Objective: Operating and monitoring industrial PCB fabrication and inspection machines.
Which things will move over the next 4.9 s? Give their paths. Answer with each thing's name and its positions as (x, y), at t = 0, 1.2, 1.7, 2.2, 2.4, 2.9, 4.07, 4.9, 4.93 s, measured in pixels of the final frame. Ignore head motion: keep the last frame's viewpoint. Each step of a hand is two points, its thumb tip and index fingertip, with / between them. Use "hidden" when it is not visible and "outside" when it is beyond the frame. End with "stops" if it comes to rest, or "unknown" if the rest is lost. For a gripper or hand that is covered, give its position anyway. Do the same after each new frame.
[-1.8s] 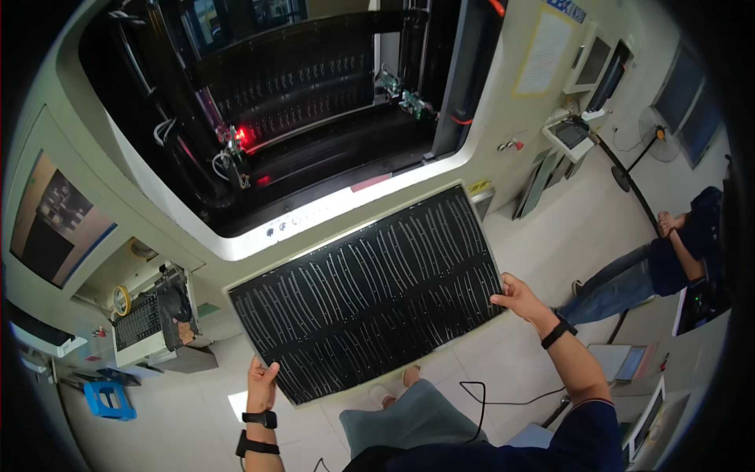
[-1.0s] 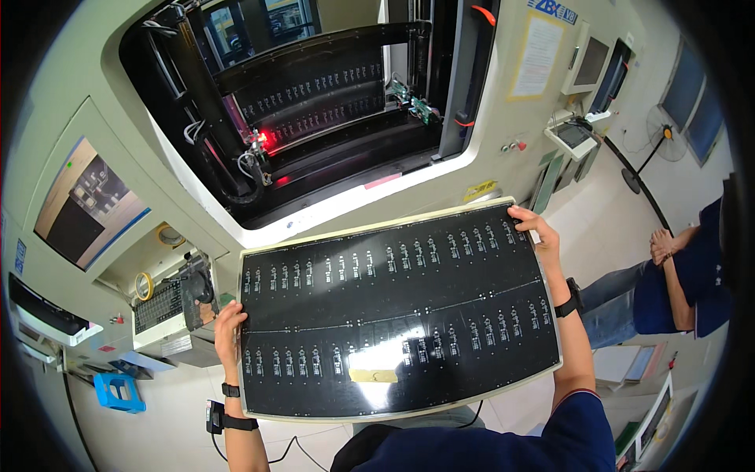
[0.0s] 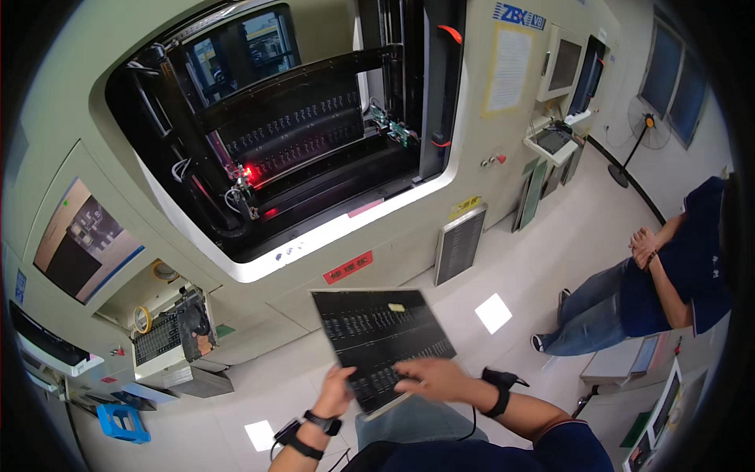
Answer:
black circuit board panel with yellow label: (380, 342) (370, 292) (366, 289) (381, 303) (384, 311) (360, 294) (362, 295) (344, 304) (344, 304)
left hand: (351, 369)/(356, 359) (226, 365)/(242, 349) (221, 369)/(237, 348) (290, 409)/(292, 403) (308, 443)/(310, 441) (351, 450)/(352, 447) (417, 445)/(412, 444) (217, 352)/(211, 338) (214, 347)/(208, 334)
right hand: (405, 383)/(406, 368) (512, 257)/(501, 248) (514, 260)/(505, 252) (465, 282)/(467, 277) (414, 293)/(419, 288) (377, 296)/(374, 296) (381, 297)/(372, 294) (266, 290)/(257, 286) (250, 289)/(236, 281)

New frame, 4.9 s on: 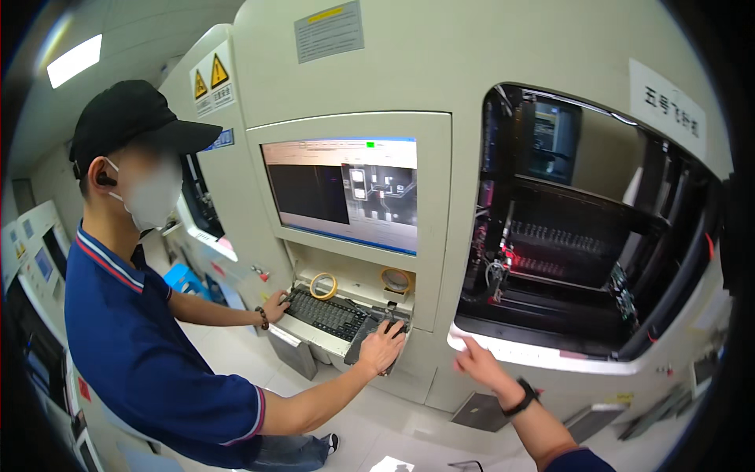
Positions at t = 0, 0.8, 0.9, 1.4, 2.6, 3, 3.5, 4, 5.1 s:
left hand: (388, 374)/(391, 359) (392, 363)/(397, 350) (376, 384)/(383, 371) (328, 453)/(335, 446) outside outside outside unknown
right hand: (463, 358)/(456, 342) (468, 420)/(473, 421) (490, 455)/(495, 455) (476, 458)/(478, 463) (467, 446)/(472, 448) (456, 455)/(460, 454) (415, 454)/(418, 453) outside unknown

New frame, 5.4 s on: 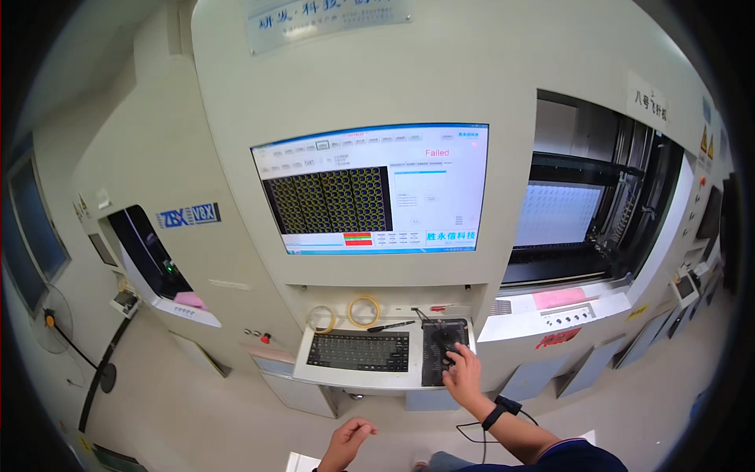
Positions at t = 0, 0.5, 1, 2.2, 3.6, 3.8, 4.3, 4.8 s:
yellow tape roll: (363, 312) (363, 312) (366, 316) (286, 353) (315, 362) (311, 363) (305, 351) (313, 354)
thin yellow tape roll: (322, 319) (322, 319) (322, 319) (317, 302) (303, 291) stops
left hand: (364, 435)/(372, 438) (379, 450)/(395, 461) (313, 400)/(320, 399) (282, 368)/(285, 369) (313, 378)/(318, 370) (314, 375)/(317, 368) (312, 364)/(311, 367) (317, 364)/(318, 370)
right hand: (446, 372)/(450, 352) (390, 351)/(393, 332) (383, 313)/(386, 307) (326, 303)/(337, 295) (322, 383)/(326, 374) (322, 378)/(325, 374) (323, 365)/(324, 363) (329, 365)/(328, 362)

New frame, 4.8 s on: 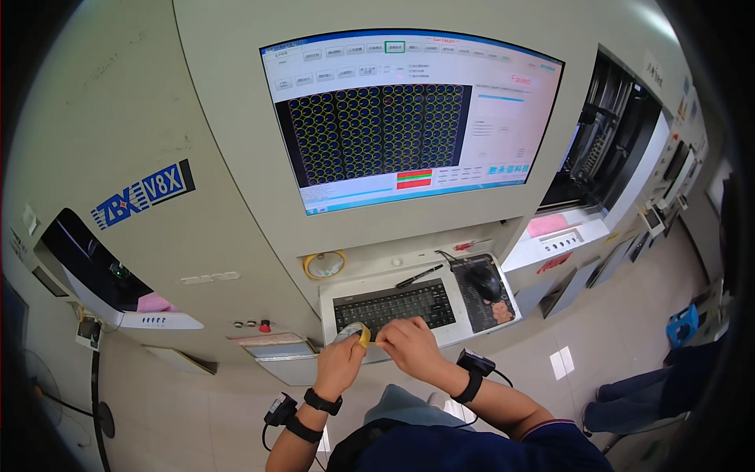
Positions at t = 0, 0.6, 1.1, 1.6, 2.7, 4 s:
yellow tape roll: (354, 335) (335, 274) (328, 267) (327, 270) (377, 260) (385, 252)
left hand: (360, 345)/(360, 351) (349, 294)/(347, 287) (344, 283)/(339, 278) (342, 280)/(339, 273) (339, 299)/(331, 279) (343, 352)/(343, 346)
right hand: (383, 344)/(384, 341) (399, 353)/(404, 351) (399, 351)/(405, 346) (393, 339)/(401, 332) (392, 266)/(391, 253) (424, 277)/(423, 277)

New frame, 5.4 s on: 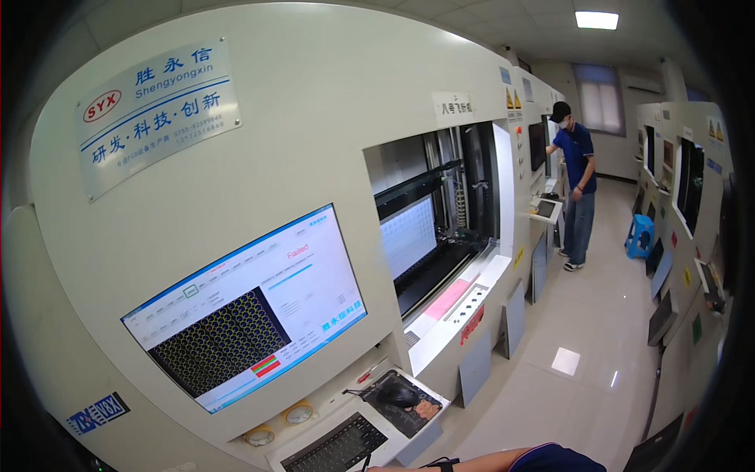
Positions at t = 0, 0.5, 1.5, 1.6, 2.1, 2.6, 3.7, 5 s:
black marker pen: (367, 463) outside (361, 463) (359, 468) (360, 471) (363, 470) (370, 465) outside
right hand: outside outside (365, 471)/(369, 469) outside/(372, 471) outside outside/(372, 471) (365, 471)/(374, 468) outside

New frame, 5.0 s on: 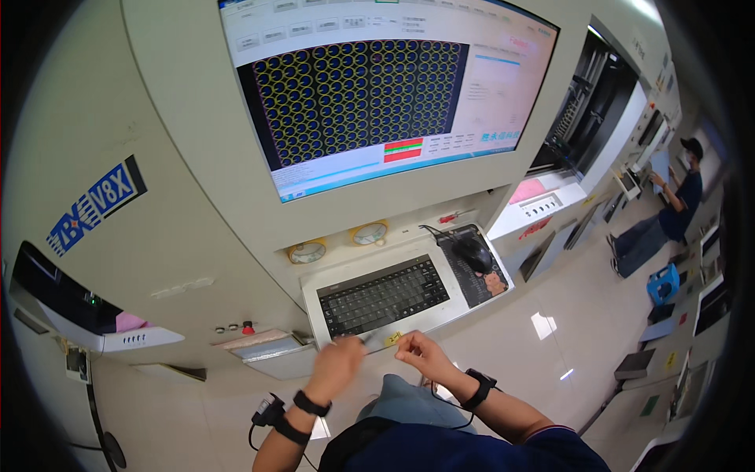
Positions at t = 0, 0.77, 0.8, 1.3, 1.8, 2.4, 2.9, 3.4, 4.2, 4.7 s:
black marker pen: (360, 337) (348, 266) (351, 266) (351, 266) hidden hidden hidden hidden hidden hidden
small piece of yellow tape: (392, 339) (413, 338) (424, 334) (562, 195) (528, 127) (498, 114) stops
left hand: (364, 352)/(357, 350) (331, 281)/(324, 278) (340, 287)/(334, 286) (487, 347)/(482, 353) (513, 305)/(510, 312) (542, 288)/(543, 294) (552, 265)/(551, 271) (553, 235)/(550, 236) (547, 223)/(534, 219) (502, 161)/(490, 157)
right hand: (394, 356)/(398, 353) (417, 336)/(418, 335) (434, 333)/(434, 333) (567, 196)/(569, 200) (533, 129)/(536, 130) (501, 130)/(505, 115) (512, 126)/(512, 112) (512, 129)/(507, 113) (541, 123)/(543, 114) (531, 116)/(526, 115)

